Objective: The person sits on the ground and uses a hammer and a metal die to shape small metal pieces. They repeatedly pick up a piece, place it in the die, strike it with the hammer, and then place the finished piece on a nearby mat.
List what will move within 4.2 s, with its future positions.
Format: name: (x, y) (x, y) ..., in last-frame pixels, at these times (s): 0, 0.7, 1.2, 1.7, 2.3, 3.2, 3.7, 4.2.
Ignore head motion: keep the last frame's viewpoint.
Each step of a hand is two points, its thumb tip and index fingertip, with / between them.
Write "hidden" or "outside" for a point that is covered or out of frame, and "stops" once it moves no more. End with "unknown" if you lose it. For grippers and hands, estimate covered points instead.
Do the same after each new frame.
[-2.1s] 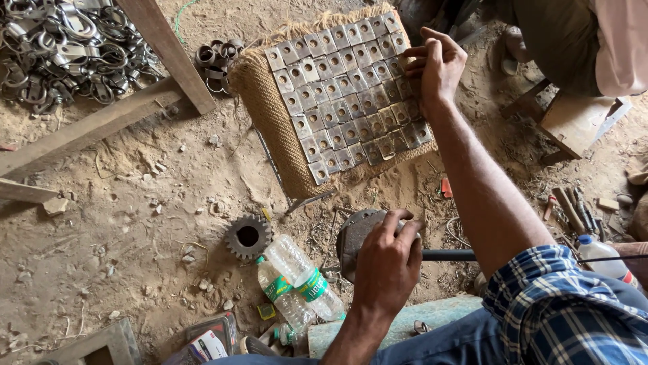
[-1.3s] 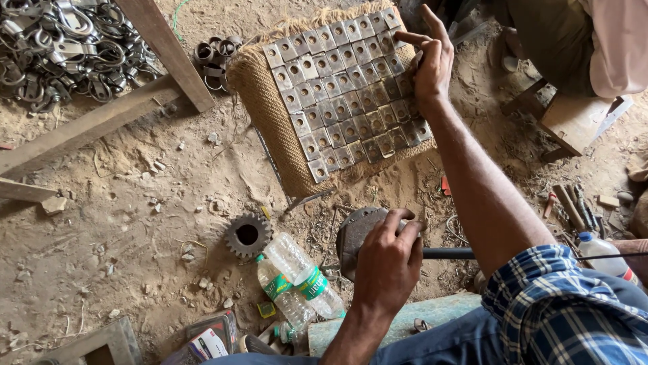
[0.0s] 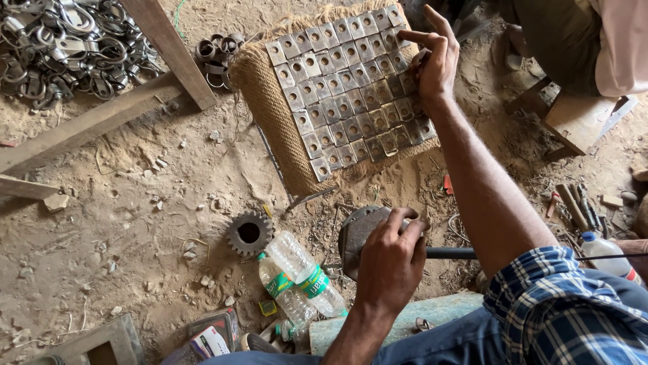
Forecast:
left hand: (424, 236)/(421, 222) (425, 236)/(424, 223) (424, 239)/(423, 226) (424, 239)/(423, 227) (423, 237)/(423, 225) (418, 232)/(417, 221) (349, 214)/(361, 204) (354, 219)/(356, 215)
right hand: (439, 33)/(432, 0) (437, 29)/outside (433, 39)/outside (451, 34)/outside (453, 31)/outside (460, 30)/outside (465, 48)/(444, 50) outside

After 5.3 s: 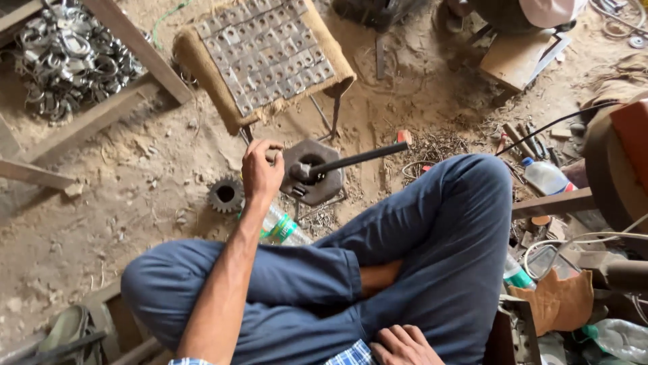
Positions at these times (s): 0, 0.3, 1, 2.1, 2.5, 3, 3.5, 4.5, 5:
small metal plate with a hole: (271, 155) (290, 144) hidden hidden hidden hidden (263, 139) (268, 154) (284, 161)
left hand: (280, 154)/(280, 149) (296, 141)/(295, 137) (297, 199)/(298, 189) (290, 182)/(285, 185) (304, 191)/(299, 179) (297, 176)/(296, 171) (250, 141)/(252, 146) (267, 155)/(266, 150) (286, 167)/(283, 158)
right hand: (378, 357)/(371, 341) (380, 363)/(369, 345) (359, 203)/(354, 195) (336, 150)/(349, 156) (335, 151)/(349, 156) (334, 150)/(350, 158) (333, 150)/(350, 159) (329, 158)/(348, 164) (326, 163)/(348, 164)

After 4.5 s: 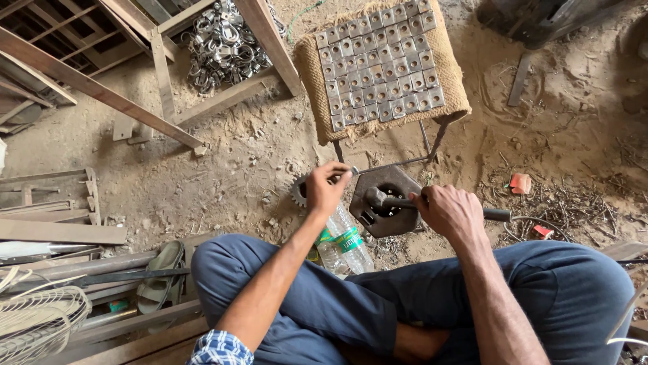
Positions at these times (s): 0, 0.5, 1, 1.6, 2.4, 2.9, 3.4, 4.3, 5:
ball-peen hammer with dark handle: (435, 207) (435, 207) (441, 184) (428, 192) (439, 206) (457, 215) stops
small metal plate with a hole: (349, 172) (365, 182) (370, 181) (361, 175) hidden hidden hidden hidden hidden
left hand: (349, 174)/(348, 169) (364, 189)/(364, 179) (348, 187)/(354, 173) (353, 185)/(359, 171) (354, 189)/(359, 180) (366, 175)/(379, 185) (374, 181)/(383, 192) (375, 180)/(379, 198) (372, 194)/(374, 197)
right hand: (411, 195)/(432, 208) (405, 201)/(432, 208) (418, 177)/(428, 176) (403, 189)/(419, 184) (412, 191)/(417, 179) (386, 237)/(399, 166) (411, 248)/(416, 167) (405, 250)/(414, 168) (405, 247)/(420, 174)

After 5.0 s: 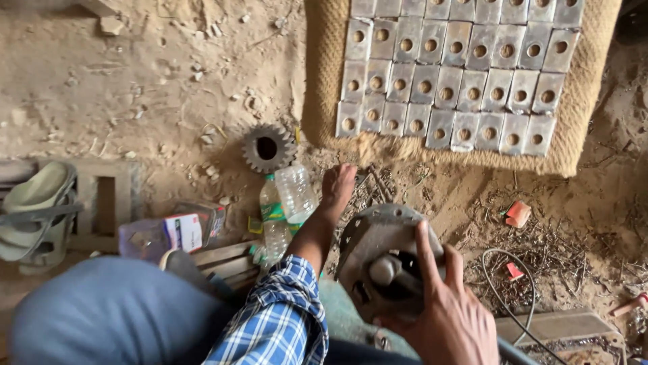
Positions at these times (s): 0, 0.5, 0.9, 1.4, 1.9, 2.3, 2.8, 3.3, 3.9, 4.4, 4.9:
ball-peen hammer with dark handle: (471, 330) (471, 330) (471, 330) (471, 330) (471, 330) (485, 323) (475, 299) (465, 294) (467, 302) (459, 298) (478, 319)
small metal plate with a hole: hidden hidden hidden (306, 190) (349, 196) (361, 207) (372, 206) (359, 196) hidden hidden (352, 211)
left hand: (349, 171)/(349, 173) (350, 174)/(348, 169) (337, 171)/(324, 166) (334, 206)/(312, 199) (346, 196)/(338, 177) (352, 205)/(358, 194) (357, 191)/(362, 187) (355, 171)/(358, 181) (345, 169)/(351, 174) (339, 174)/(345, 175) (354, 229)/(349, 203)
right hand: (377, 327)/(433, 221) (377, 325)/(425, 225) (379, 321)/(429, 223) (402, 270)/(444, 237) (400, 265)/(451, 235) (412, 270)/(458, 240) (431, 249)/(444, 250) (409, 250)/(432, 242) (405, 253)/(431, 246) (390, 253)/(418, 241) (443, 250)/(442, 249)

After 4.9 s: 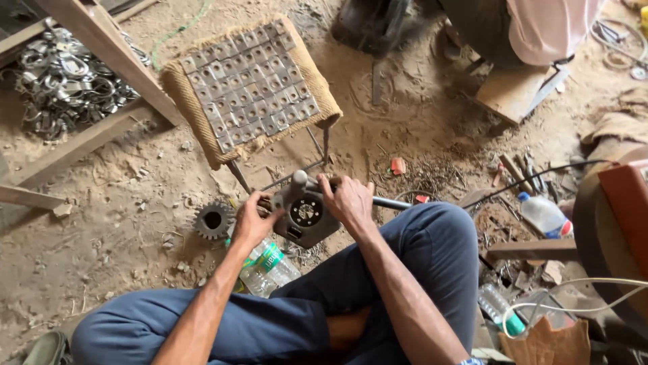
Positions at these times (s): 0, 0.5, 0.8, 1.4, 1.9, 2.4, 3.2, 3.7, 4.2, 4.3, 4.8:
ball-peen hammer with dark handle: (354, 196) (351, 200) (351, 199) (349, 199) (345, 200) (338, 204) (334, 204) stops
small metal plate with a hole: (275, 203) (269, 197) (270, 194) (279, 195) (286, 195) (272, 195) hidden hidden hidden hidden hidden
left hand: (283, 211)/(271, 200) (268, 202)/(269, 191) (268, 199)/(267, 189) (276, 201)/(273, 191) (274, 200)/(280, 190) (263, 198)/(272, 189) (269, 202)/(275, 191) (268, 197)/(274, 192) (261, 192)/(265, 188) (262, 189)/(264, 185) (260, 195)/(264, 186)
right hand: (318, 177)/(328, 185) (318, 181)/(322, 194) (318, 181)/(327, 200) (322, 178)/(334, 194) (316, 178)/(331, 194) (301, 200)/(321, 199) (303, 197)/(313, 190) (297, 202)/(312, 197) (299, 199)/(314, 196) (299, 198)/(314, 192) (305, 196)/(319, 196)

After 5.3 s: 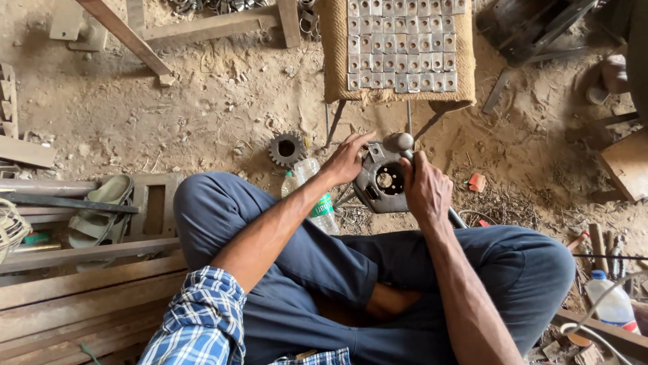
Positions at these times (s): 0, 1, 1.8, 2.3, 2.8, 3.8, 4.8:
left hand: (354, 160)/(375, 135) (371, 158)/(372, 149) (369, 162)/(368, 157) (358, 157)/(373, 141) (363, 160)/(373, 146) (325, 161)/(325, 160) (326, 153)/(324, 148)

